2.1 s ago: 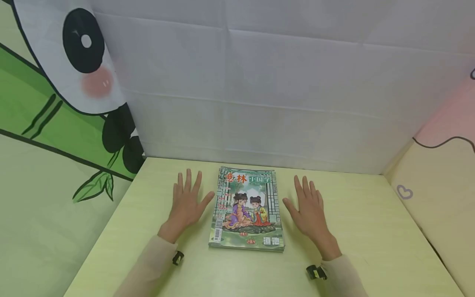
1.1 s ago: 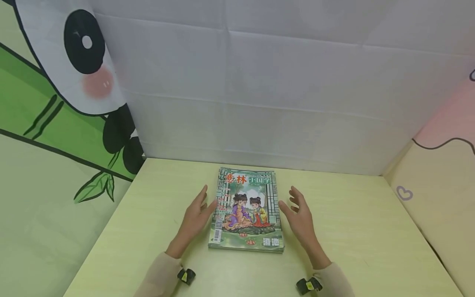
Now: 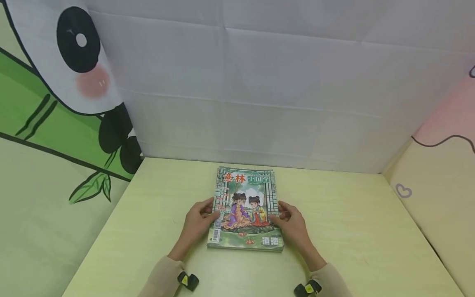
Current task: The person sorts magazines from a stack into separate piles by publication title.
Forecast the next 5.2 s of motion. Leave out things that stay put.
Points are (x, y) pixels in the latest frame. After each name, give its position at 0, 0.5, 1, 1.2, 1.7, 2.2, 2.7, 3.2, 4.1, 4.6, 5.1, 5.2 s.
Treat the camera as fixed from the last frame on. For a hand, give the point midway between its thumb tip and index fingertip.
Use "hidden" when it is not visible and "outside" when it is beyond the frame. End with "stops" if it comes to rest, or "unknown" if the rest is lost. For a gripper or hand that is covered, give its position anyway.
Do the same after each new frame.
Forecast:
green magazine with two girls on the cover: (246, 206) (245, 205) (249, 205) (249, 205) (249, 205) (255, 205) (272, 206) (272, 206) (296, 205) (306, 207) (310, 210) (310, 211)
left hand: (209, 205) (211, 205) (214, 206) (214, 205) (212, 207) (218, 206) (235, 206) (236, 205) (259, 205) (267, 209) (274, 212) (275, 213)
right hand: (268, 208) (267, 210) (270, 209) (271, 208) (272, 206) (278, 204) (295, 206) (297, 206) (319, 203) (327, 206) (329, 208) (329, 209)

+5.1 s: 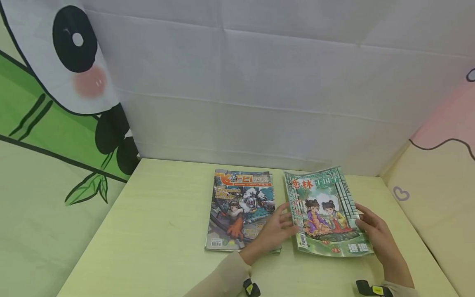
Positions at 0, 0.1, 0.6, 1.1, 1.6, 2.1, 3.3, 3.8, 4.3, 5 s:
left hand: (288, 214) (288, 214) (292, 215) (293, 219) (294, 221) (291, 221) (212, 191) (206, 194) (205, 201) (208, 205)
right hand: (344, 209) (344, 210) (346, 213) (346, 216) (344, 219) (345, 216) (303, 197) (285, 196) (273, 203) (268, 211)

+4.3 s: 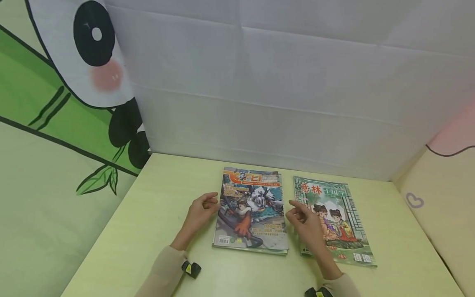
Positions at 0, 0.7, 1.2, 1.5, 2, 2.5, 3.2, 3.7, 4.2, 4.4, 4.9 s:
gray magazine with orange title: (252, 209) (252, 208) (253, 208) (255, 207) (256, 207) (255, 208) (240, 201) (221, 196) (201, 196) (193, 197) (183, 198)
left hand: (212, 200) (215, 204) (217, 202) (219, 202) (220, 202) (219, 203) (204, 196) (185, 192) (164, 192) (157, 192) (146, 195)
right hand: (281, 207) (275, 215) (275, 215) (277, 215) (279, 213) (277, 211) (264, 205) (245, 200) (224, 199) (217, 199) (205, 201)

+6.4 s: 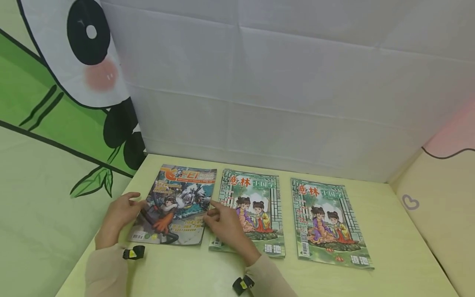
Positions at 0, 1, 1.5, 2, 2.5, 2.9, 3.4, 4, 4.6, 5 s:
green magazine with two girls on the cover: (249, 211) (249, 211) (249, 211) (249, 211) (249, 211) (249, 211) (249, 211) (251, 211) (256, 210) (258, 211)
left hand: (136, 198) (155, 178) (182, 182) (198, 187) (204, 191) (210, 199) (214, 205) (215, 207) (218, 206) (219, 206)
right hand: (200, 208) (227, 194) (251, 202) (274, 200) (278, 200) (275, 206) (273, 211) (271, 215) (276, 211) (278, 211)

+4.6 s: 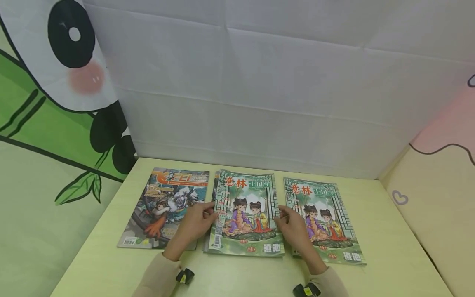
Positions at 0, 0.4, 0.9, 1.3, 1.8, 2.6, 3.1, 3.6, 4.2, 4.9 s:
green magazine with two girls on the cover: (247, 211) (250, 212) (269, 205) (287, 208) (306, 210) (320, 213) (325, 216) stops
left hand: (210, 208) (212, 208) (231, 202) (249, 204) (267, 206) (281, 212) (287, 217) (289, 218) (294, 224) (295, 229)
right hand: (269, 212) (271, 211) (291, 204) (309, 206) (329, 209) (343, 211) (346, 213) (347, 214) (346, 219) (344, 220)

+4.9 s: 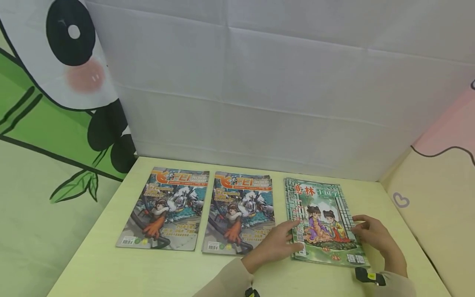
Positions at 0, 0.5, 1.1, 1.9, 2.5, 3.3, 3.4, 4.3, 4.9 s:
left hand: (295, 230) (274, 215) (224, 194) (208, 190) (206, 196) (207, 203) (207, 204) (212, 206) (211, 207)
right hand: (344, 222) (346, 206) (332, 195) (296, 196) (276, 205) (265, 216) (265, 216) (270, 216) (269, 214)

